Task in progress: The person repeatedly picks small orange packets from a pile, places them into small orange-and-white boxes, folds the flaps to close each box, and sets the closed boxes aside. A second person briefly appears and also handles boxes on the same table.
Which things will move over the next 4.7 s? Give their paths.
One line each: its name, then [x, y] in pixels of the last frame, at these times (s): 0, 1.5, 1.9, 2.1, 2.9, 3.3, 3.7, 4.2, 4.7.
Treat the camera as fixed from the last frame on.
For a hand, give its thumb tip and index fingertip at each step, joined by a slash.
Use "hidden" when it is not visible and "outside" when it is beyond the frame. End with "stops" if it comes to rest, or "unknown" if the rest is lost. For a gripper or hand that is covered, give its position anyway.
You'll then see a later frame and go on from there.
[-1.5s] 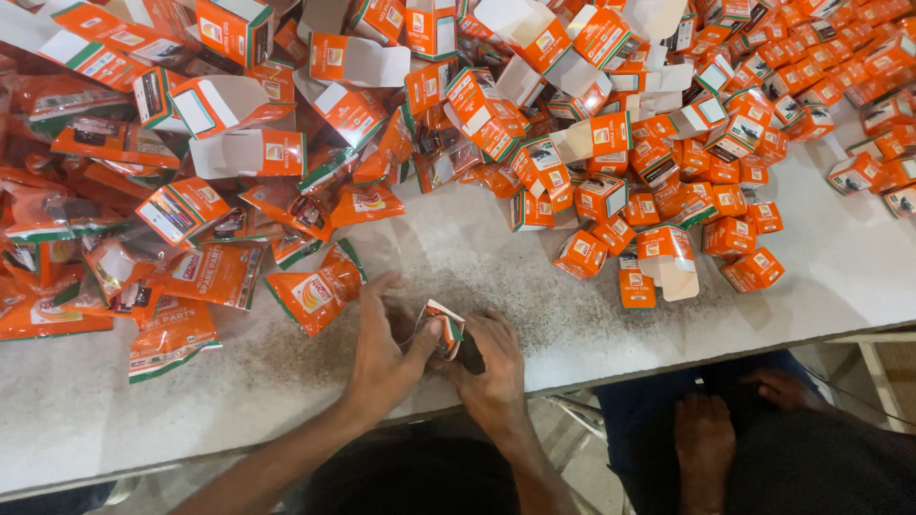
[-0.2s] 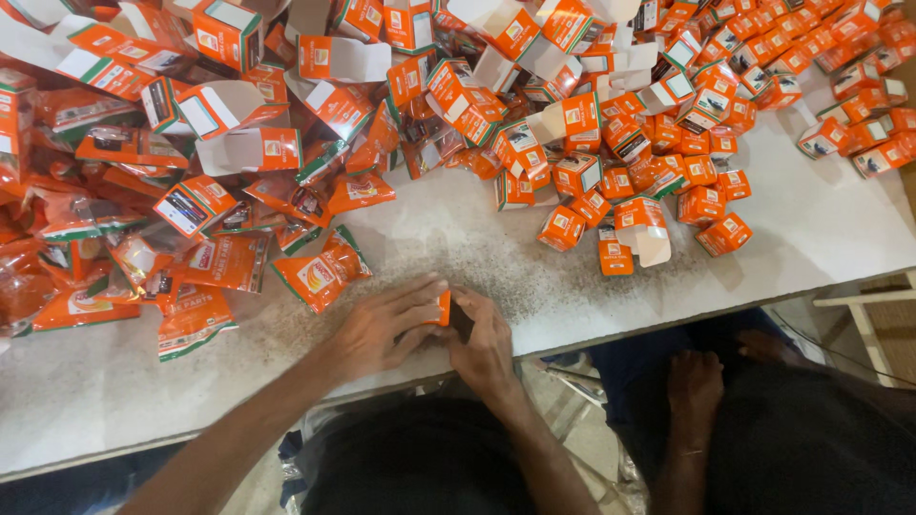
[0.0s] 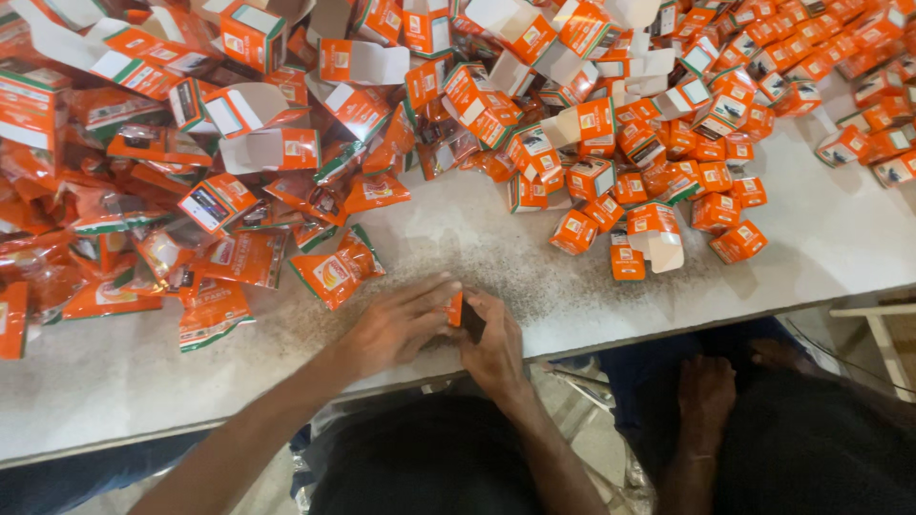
small orange-and-white box: [458, 310] [547, 199] stops
small orange plastic packet: [336, 269] [375, 311] [421, 318] [421, 303] [422, 307] [417, 307] hidden hidden hidden
left hand: [439, 335]/[447, 315] [371, 337]/[370, 301] [420, 349]/[427, 314] [430, 332]/[433, 301] [429, 314]/[414, 297] [405, 313]/[428, 295] [420, 320]/[433, 296] [415, 343]/[422, 326] [417, 346]/[425, 328]
right hand: [455, 323]/[474, 298] [433, 337]/[442, 294] [445, 342]/[446, 301] [443, 341]/[446, 298] [428, 339]/[448, 293] [443, 336]/[430, 301] [426, 338]/[433, 316] [432, 338]/[453, 318] [432, 341]/[450, 315]

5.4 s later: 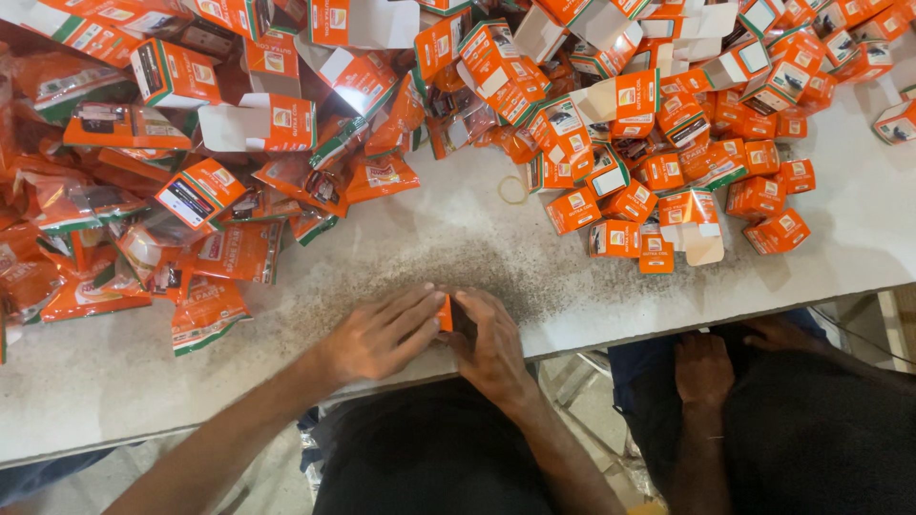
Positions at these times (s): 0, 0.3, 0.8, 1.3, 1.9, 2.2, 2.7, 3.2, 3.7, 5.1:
small orange-and-white box: [445, 313] [444, 317] [545, 214] stops
small orange-and-white box: [202, 193] [202, 193] [210, 186] [448, 281] [446, 301] [455, 289] [450, 304] [440, 300] [442, 308] [512, 186]
small orange-and-white box: [275, 123] [275, 123] [275, 123] [275, 123] [275, 123] [275, 123] [275, 123] [275, 123] [275, 123] [422, 283]
small orange plastic packet: [381, 176] [381, 176] [381, 176] [381, 176] [392, 280] [448, 319] [451, 316] hidden hidden hidden
left hand: [422, 334]/[430, 314] [421, 349]/[437, 322] [238, 214]/[184, 173] [388, 255]/[399, 215] [397, 300]/[390, 263] [434, 338]/[446, 306] [440, 313]/[438, 281] [431, 302]/[431, 292] [435, 312]/[445, 292] [371, 289]/[396, 255]
right hand: [444, 330]/[460, 296] [451, 329]/[463, 292] [470, 296]/[517, 255] [441, 308]/[458, 260] [442, 328]/[462, 290] [457, 322]/[464, 288] [448, 334]/[460, 293] [450, 329]/[451, 296] [449, 330]/[449, 303] [424, 306]/[435, 253]

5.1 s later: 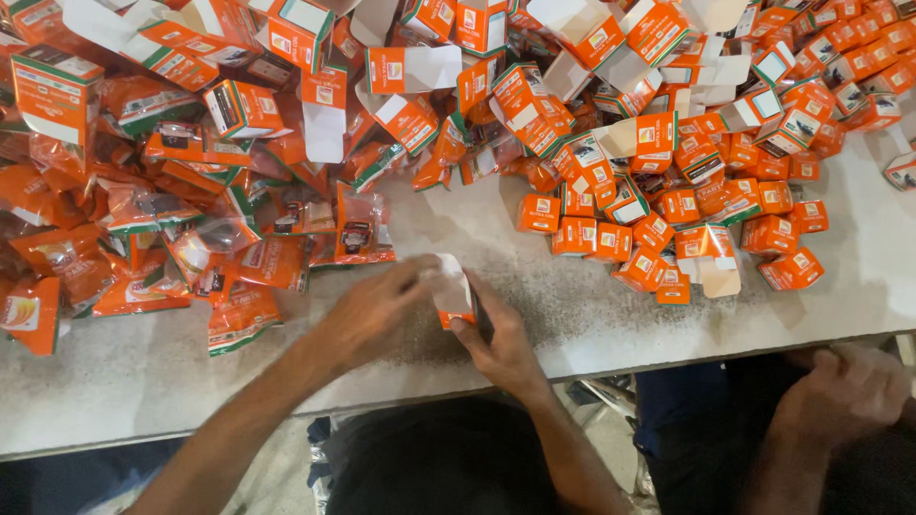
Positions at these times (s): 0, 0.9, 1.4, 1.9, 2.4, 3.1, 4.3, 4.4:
small orange-and-white box: [454, 298] [461, 321] [467, 319] [451, 317] [453, 315] [466, 321] [539, 212] [539, 212]
small orange plastic packet: [358, 232] [457, 351] [466, 330] hidden hidden hidden hidden hidden
small orange plastic packet: hidden [340, 245] [340, 245] [340, 245] [340, 245] [340, 245] [347, 229] [373, 246]
left hand: [402, 302]/[428, 271] [439, 366]/[427, 356] [457, 330]/[458, 303] [450, 314]/[452, 298] [451, 313]/[462, 296] [432, 352]/[451, 331] [344, 275]/[350, 222] [365, 297]/[386, 257]
right hand: [452, 320]/[463, 271] [466, 336]/[470, 300] [471, 337]/[470, 299] [464, 341]/[466, 305] [468, 336]/[463, 307] [461, 334]/[480, 306] [444, 333]/[462, 281] [448, 334]/[462, 285]

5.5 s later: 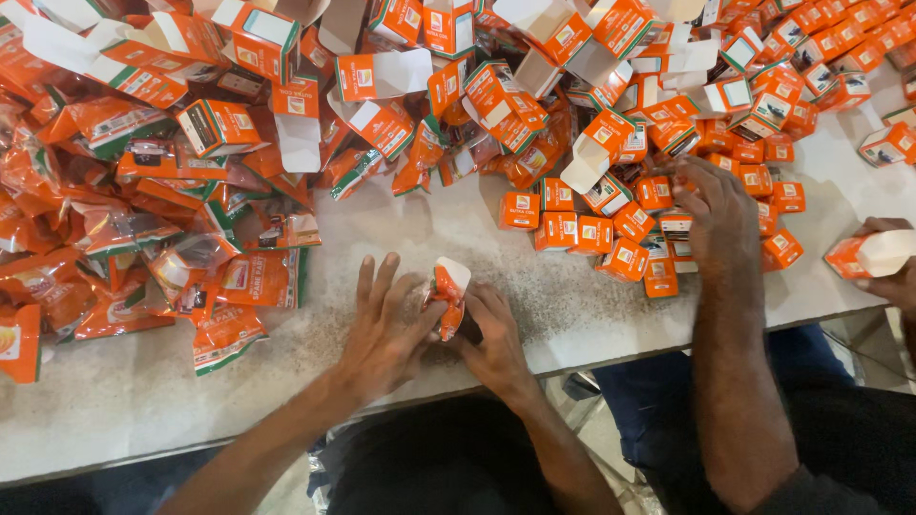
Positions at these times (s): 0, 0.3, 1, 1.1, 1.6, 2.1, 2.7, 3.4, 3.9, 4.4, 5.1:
small orange-and-white box: [452, 296] [451, 293] [449, 304] [446, 306] [442, 309] [451, 312] [453, 314] [583, 168] stops
small orange-and-white box: [219, 127] [219, 127] [219, 127] [219, 127] [219, 127] [219, 127] [219, 127] [238, 140] [426, 303] [438, 312] [447, 312]
small orange plastic packet: [262, 278] [262, 278] [262, 278] [262, 278] [262, 278] [262, 278] [262, 278] [262, 278] [255, 278] [374, 307] [441, 315]
left hand: [429, 333]/[446, 301] [441, 319]/[444, 303] [445, 308]/[436, 287] [449, 303]/[436, 290] [425, 304]/[449, 291] [433, 320]/[454, 299] [429, 341]/[444, 323] [253, 178]/[217, 134] [270, 295]/[273, 250] [373, 335]/[361, 322] [427, 328]/[430, 309]
right hand: [450, 335]/[458, 290] [449, 335]/[466, 286] [444, 337]/[458, 286] [445, 336]/[463, 284] [452, 329]/[453, 294] [459, 332]/[461, 304] [454, 331]/[479, 306] [457, 287]/[492, 239] [420, 324]/[437, 275] [437, 337]/[450, 294] [443, 341]/[447, 294]

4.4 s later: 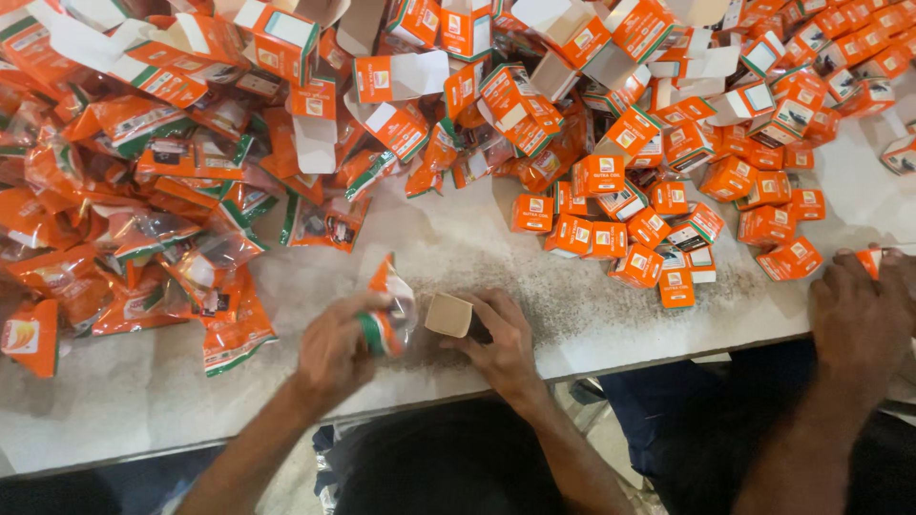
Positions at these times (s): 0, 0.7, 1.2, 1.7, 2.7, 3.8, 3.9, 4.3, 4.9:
small orange-and-white box: [449, 315] [458, 315] [450, 311] [443, 312] [445, 320] [581, 191] stops
small orange-and-white box: [312, 102] [312, 102] [312, 102] [312, 102] [312, 102] [430, 307] [445, 306] [461, 307] [457, 299]
small orange plastic packet: [388, 309] [452, 318] [452, 313] hidden hidden hidden hidden hidden hidden
small orange plastic packet: [326, 223] [326, 223] [326, 223] [326, 223] [326, 223] [347, 225] [373, 263] [449, 334] [459, 311]
left hand: [385, 336]/[374, 323] [438, 330]/[442, 311] [448, 315]/[437, 308] [432, 310]/[446, 298] [419, 354]/[445, 329] [322, 250]/[342, 208] [344, 269]/[363, 233] [438, 356]/[418, 346] [457, 321]/[463, 299]
right hand: [448, 339]/[461, 297] [454, 344]/[459, 297] [452, 338]/[471, 292] [464, 333]/[447, 299] [452, 340]/[464, 297] [434, 331]/[450, 280] [444, 332]/[459, 284] [462, 332]/[462, 291] [460, 334]/[465, 292]

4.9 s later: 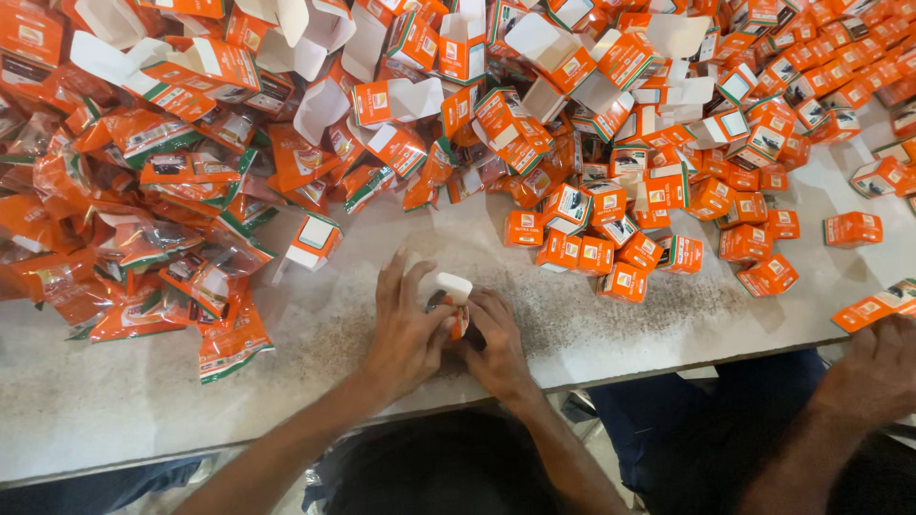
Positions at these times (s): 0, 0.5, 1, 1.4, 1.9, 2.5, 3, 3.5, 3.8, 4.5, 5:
small orange-and-white box: [451, 306] [448, 312] [444, 313] [458, 321] [446, 318] [566, 205] stops
small orange-and-white box: [312, 240] [312, 240] [312, 240] [312, 240] [312, 240] [425, 293] [429, 307] [437, 302] [430, 312] [421, 316] [420, 316]
small orange plastic packet: [365, 183] [365, 183] [365, 183] [365, 183] [365, 183] [365, 183] [375, 254] [433, 318] [426, 334] [416, 313] hidden
left hand: [450, 327]/[457, 307] [451, 309]/[440, 299] [442, 312]/[446, 302] [441, 346]/[448, 321] [429, 350]/[435, 328] [391, 290]/[402, 260] [359, 285]/[373, 265] [417, 332]/[419, 322] [397, 350]/[417, 319] [422, 311]/[424, 299] [417, 307]/[416, 304]
right hand: [453, 342]/[458, 300] [452, 338]/[468, 301] [454, 337]/[455, 308] [459, 336]/[477, 313] [457, 335]/[466, 292] [435, 324]/[438, 264] [429, 337]/[449, 287] [444, 341]/[447, 299] [440, 341]/[440, 297] [429, 344]/[441, 299] [443, 335]/[434, 303]

